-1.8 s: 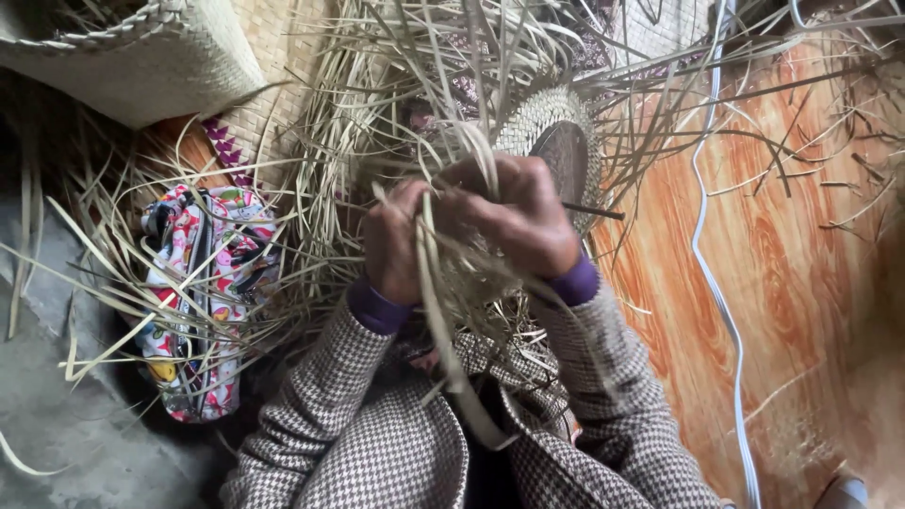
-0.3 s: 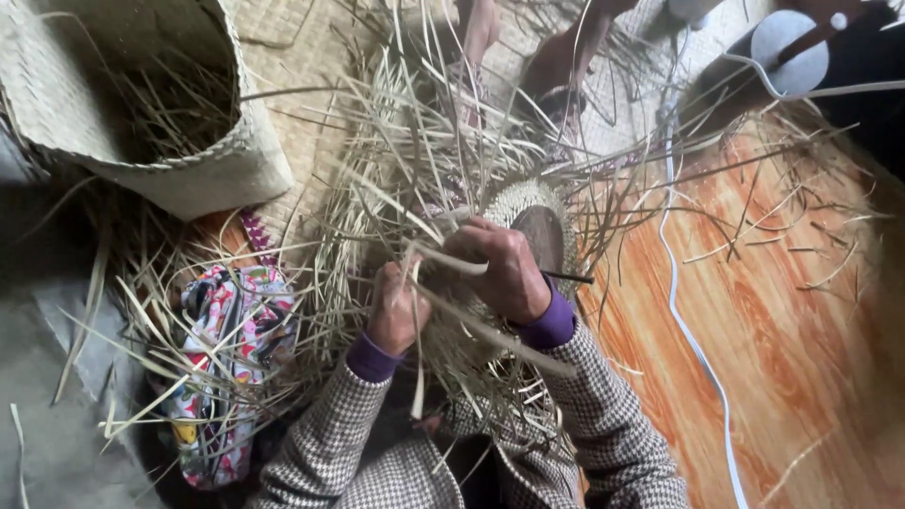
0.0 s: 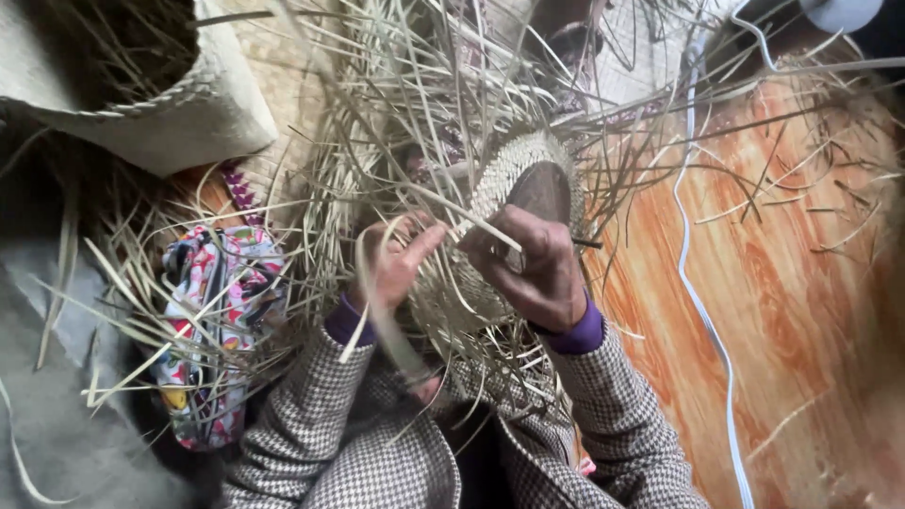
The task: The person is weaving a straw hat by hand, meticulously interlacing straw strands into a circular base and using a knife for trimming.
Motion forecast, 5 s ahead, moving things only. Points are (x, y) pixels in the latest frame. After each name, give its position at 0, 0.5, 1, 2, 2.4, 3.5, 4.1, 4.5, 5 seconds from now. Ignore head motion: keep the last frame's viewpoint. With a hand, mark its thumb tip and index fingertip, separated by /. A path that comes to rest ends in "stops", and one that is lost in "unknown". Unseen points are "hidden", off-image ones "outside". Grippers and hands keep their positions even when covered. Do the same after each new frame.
partly woven straw hat on a round wooden form: (506, 226) (506, 219) (503, 212) (507, 208) (502, 216) (498, 217) (494, 204) (491, 207) (481, 207)
left hand: (443, 230)/(439, 226) (421, 230)/(431, 223) (431, 218)/(441, 229) (436, 227)/(428, 223) (438, 223)/(444, 228) (439, 227)/(422, 205) (441, 226)/(433, 219) (439, 227)/(440, 226) (440, 227)/(438, 226)
right hand: (468, 252)/(477, 251) (483, 274)/(495, 246) (490, 234)/(480, 250) (460, 247)/(460, 254) (433, 199)/(431, 205) (468, 237)/(466, 233) (464, 257)/(469, 245) (445, 257)/(456, 259) (445, 243)/(446, 246)

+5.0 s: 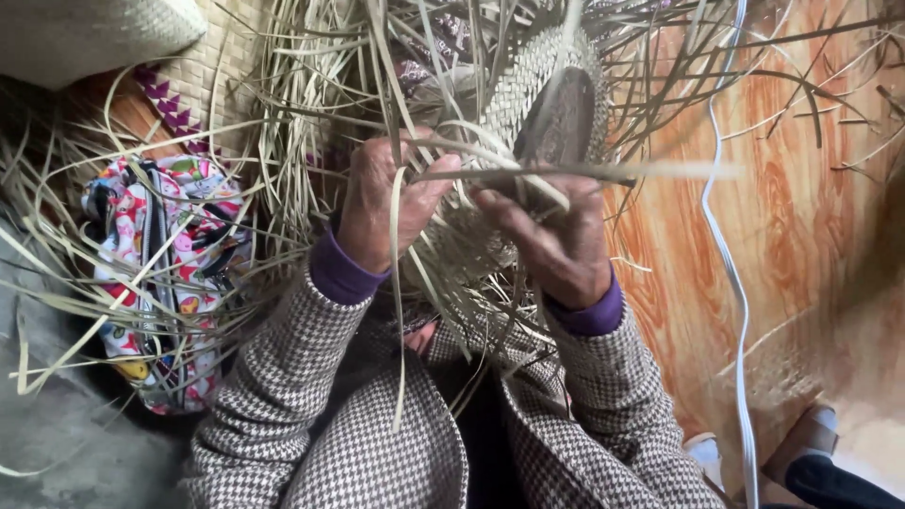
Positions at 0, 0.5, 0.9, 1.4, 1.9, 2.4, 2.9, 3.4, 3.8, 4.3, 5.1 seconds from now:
partly woven straw hat on a round wooden form: (520, 141) (519, 147) (518, 150) (526, 132) (513, 112) (523, 85) (567, 124) (556, 142) (543, 143) (542, 162) (551, 150)
left hand: (461, 164)/(458, 162) (464, 164)/(458, 145) (451, 175)/(422, 122) (450, 157)/(453, 156) (443, 148)/(442, 153) (444, 134)/(440, 142) (464, 172)/(472, 138) (416, 172)/(417, 137) (373, 154)/(381, 138) (355, 166)/(364, 134) (395, 142)/(425, 127)
right hand: (473, 194)/(473, 195) (485, 172)/(472, 155) (463, 137)/(487, 111) (475, 192)/(478, 179) (480, 174)/(486, 155) (457, 171)/(466, 145) (497, 149)/(488, 138) (499, 144)/(525, 122) (473, 173)/(498, 185) (595, 261)/(618, 222) (419, 253)/(437, 201)

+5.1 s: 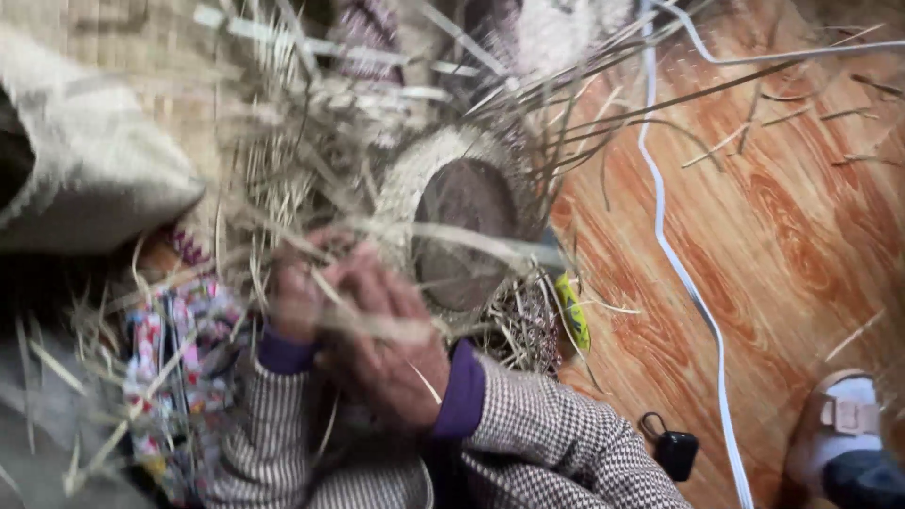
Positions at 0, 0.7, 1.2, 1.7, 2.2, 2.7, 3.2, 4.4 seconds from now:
left hand: (325, 254)/(350, 236) (287, 149)/(273, 150) (404, 229)/(358, 225) (141, 154)/(78, 125) (110, 450)/(137, 351) (353, 289)/(343, 279) (334, 275)/(342, 279) (335, 271)/(303, 258)
right hand: (320, 346)/(321, 303) (382, 326)/(400, 264) (389, 329)/(401, 272) (396, 318)/(405, 271) (390, 326)/(400, 271) (386, 342)/(397, 273) (440, 359)/(427, 330) (521, 346)/(505, 340)

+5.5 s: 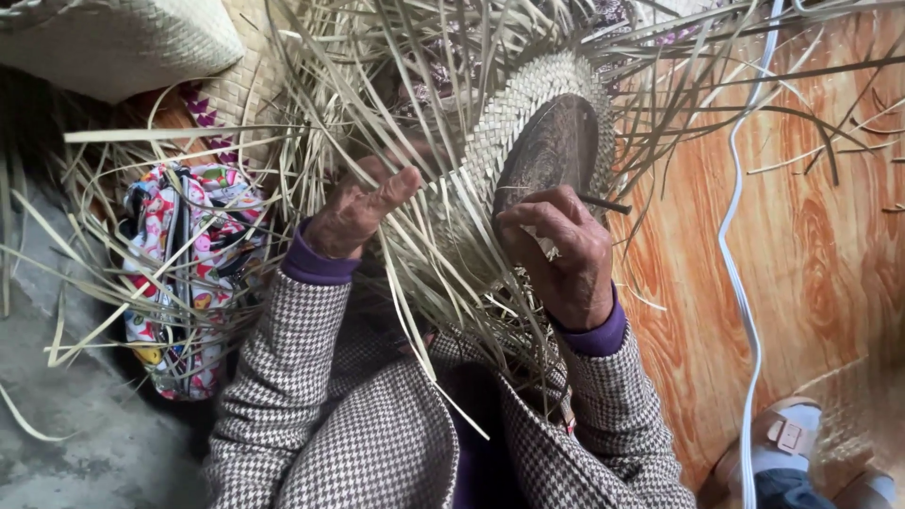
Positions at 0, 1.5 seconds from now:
left hand: (409, 174)/(428, 154) (250, 191)/(248, 131)
right hand: (501, 224)/(500, 222) (463, 146)/(455, 156)

